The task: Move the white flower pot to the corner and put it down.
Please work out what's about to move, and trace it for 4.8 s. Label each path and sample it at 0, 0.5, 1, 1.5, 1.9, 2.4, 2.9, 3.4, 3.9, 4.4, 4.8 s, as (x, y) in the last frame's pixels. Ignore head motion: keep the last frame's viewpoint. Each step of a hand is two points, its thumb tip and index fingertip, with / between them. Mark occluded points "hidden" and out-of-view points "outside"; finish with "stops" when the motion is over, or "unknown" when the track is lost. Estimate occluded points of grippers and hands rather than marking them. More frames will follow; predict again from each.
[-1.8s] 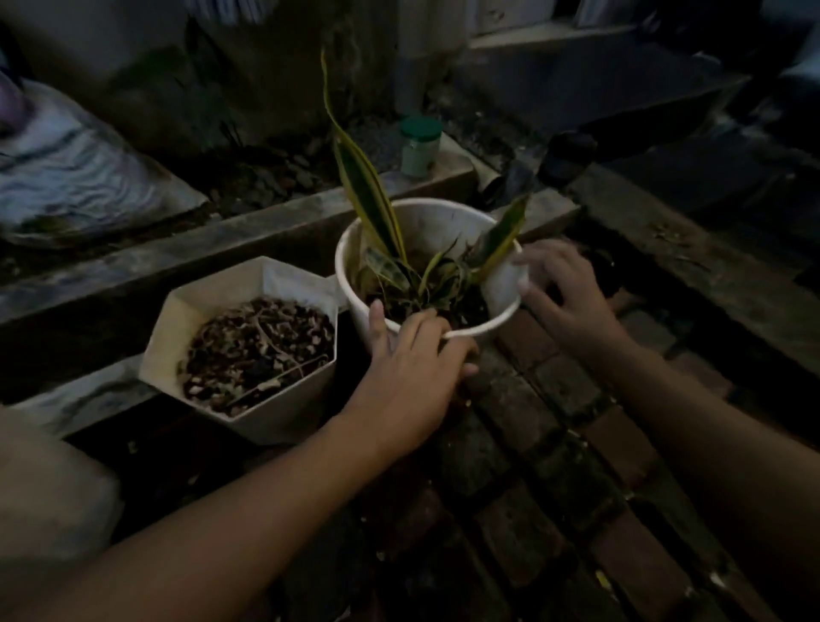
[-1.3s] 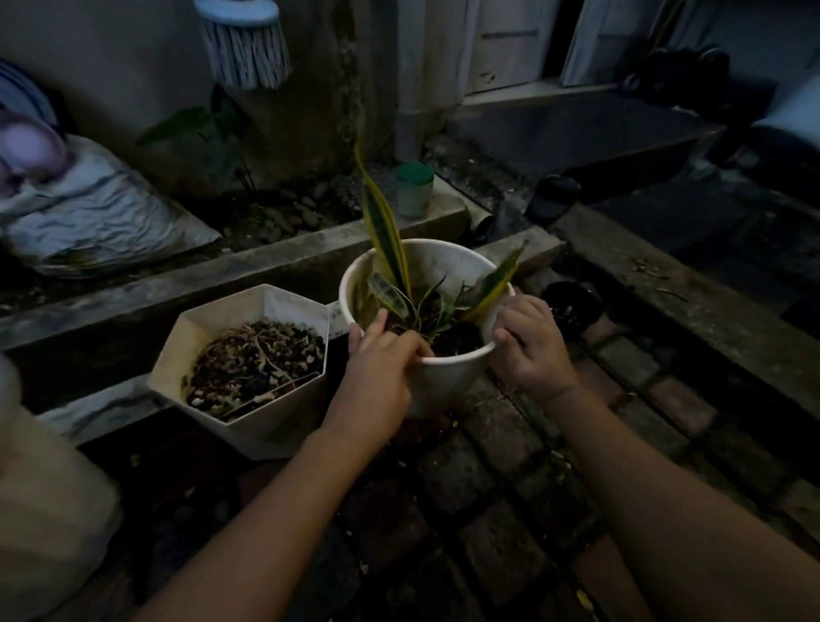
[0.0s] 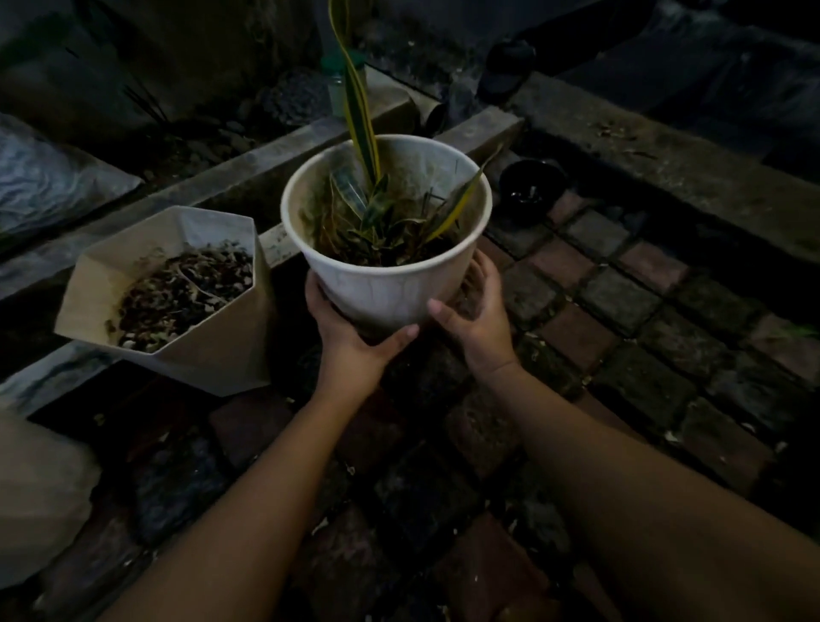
round white pot with snake plant: (386, 228) (386, 223) (375, 234) outside hidden hidden hidden hidden hidden hidden hidden
left hand: (417, 328)/(314, 266) (411, 326)/(314, 248) (390, 316)/(318, 242) (292, 27)/outside unknown
right hand: (426, 303)/(468, 254) (404, 322)/(459, 240) (397, 287)/(461, 223) outside unknown

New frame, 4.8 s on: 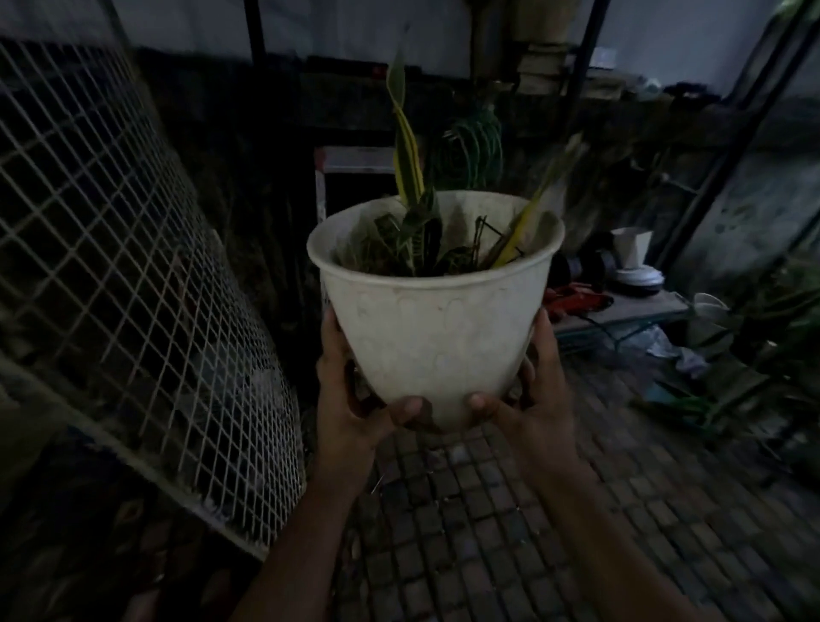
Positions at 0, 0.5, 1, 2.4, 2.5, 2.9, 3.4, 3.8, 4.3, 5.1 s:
round white pot with snake plant: (436, 305) (359, 267) (352, 336) (342, 416) (340, 416) (338, 419) (336, 414) (342, 415) (339, 411) (335, 408)
left hand: (427, 392)/(333, 299) (371, 305)/(317, 269) (365, 363)/(330, 341) (348, 437)/(320, 423) (347, 437)/(318, 422) (341, 439)/(316, 429) (337, 437)/(317, 420) (335, 423)/(327, 420) (336, 421)/(330, 421) (330, 418)/(331, 417)
right hand: (467, 397)/(537, 306) (382, 296)/(405, 257) (369, 355)/(377, 331) (356, 435)/(357, 410) (355, 435)/(357, 411) (354, 424)/(356, 416) (351, 421)/(353, 408) (350, 408)/(349, 398) (351, 402)/(351, 401) (345, 405)/(346, 406)

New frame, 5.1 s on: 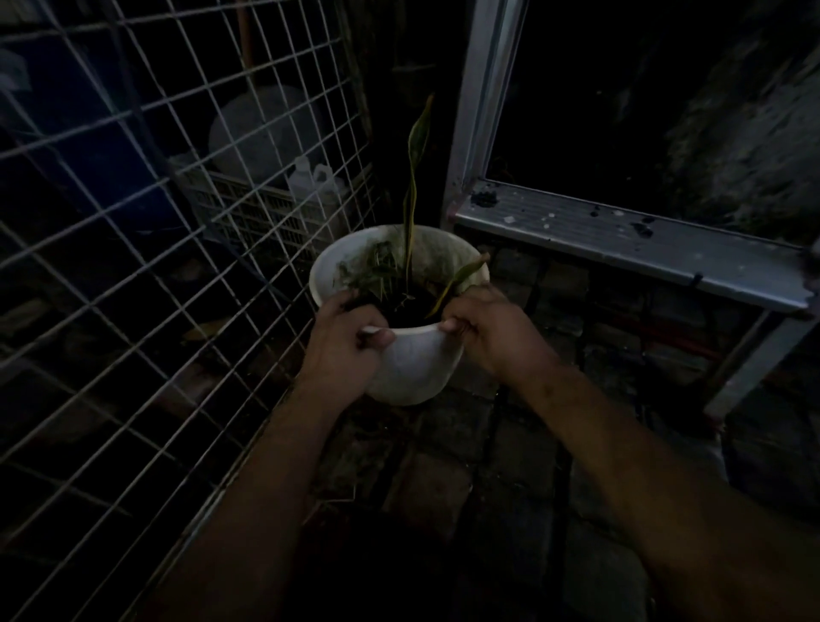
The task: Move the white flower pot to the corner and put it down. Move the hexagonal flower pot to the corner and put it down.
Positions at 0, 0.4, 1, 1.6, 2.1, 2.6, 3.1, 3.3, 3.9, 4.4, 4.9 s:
round white pot with snake plant: (400, 310) (391, 306) (387, 303) (379, 284) hidden hidden hidden hidden hidden hidden hidden
left hand: (379, 337)/(383, 337) (347, 326)/(364, 319) (370, 324)/(366, 330) (336, 306)/(350, 275) unknown
right hand: (443, 323)/(448, 331) (402, 324)/(402, 324) (401, 326)/(399, 328) (415, 336)/(389, 320) unknown

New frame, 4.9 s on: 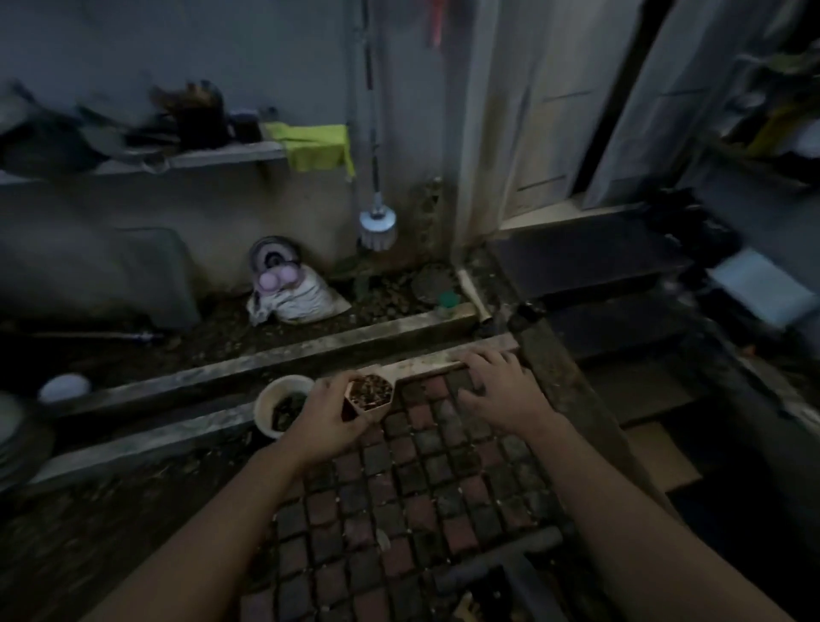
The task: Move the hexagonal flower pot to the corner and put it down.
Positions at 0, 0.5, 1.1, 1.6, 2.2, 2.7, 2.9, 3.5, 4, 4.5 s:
hexagonal cream flower pot: (370, 395) (370, 395) (373, 392) (374, 397) (373, 405) (373, 400) (373, 398) (374, 397) (397, 354) (445, 206)
left hand: (371, 417)/(364, 379) (373, 409)/(371, 388) (368, 411)/(367, 409) (354, 411)/(357, 405) (377, 425)/(350, 407) (384, 431)/(348, 407) (384, 431)/(350, 408) (379, 435)/(354, 405) (400, 395)/(365, 360) (447, 265)/(392, 219)
right hand: (456, 393)/(449, 356) (394, 407)/(395, 391) (394, 397)/(391, 398) (379, 414)/(378, 415) (365, 424)/(367, 423) (377, 434)/(400, 406) (382, 433)/(401, 405) (379, 431)/(396, 408) (396, 390)/(423, 368) (452, 252)/(497, 218)

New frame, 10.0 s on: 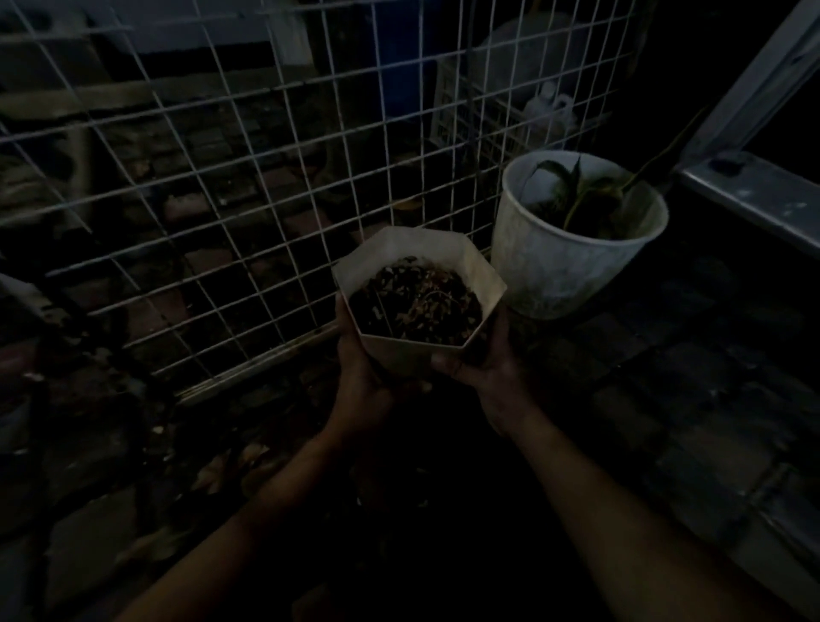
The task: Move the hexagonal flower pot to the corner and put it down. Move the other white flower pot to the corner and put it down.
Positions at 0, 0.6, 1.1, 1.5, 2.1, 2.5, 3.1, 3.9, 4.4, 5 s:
hexagonal cream flower pot: (418, 303) (443, 281) (445, 280) (447, 277) (448, 272) (450, 269) (459, 193) hidden hidden hidden
left hand: (437, 374)/(338, 299) (460, 352)/(363, 276) (427, 321)/(384, 248) (435, 326)/(409, 297) (433, 312)/(410, 287) (443, 308)/(412, 282) (410, 149)/(335, 85) unknown
right hand: (419, 365)/(482, 297) (472, 300)/(520, 261) (475, 288)/(514, 260) (494, 288)/(504, 270) (467, 290)/(467, 293) (464, 288)/(464, 288) (515, 156)/(494, 140) unknown

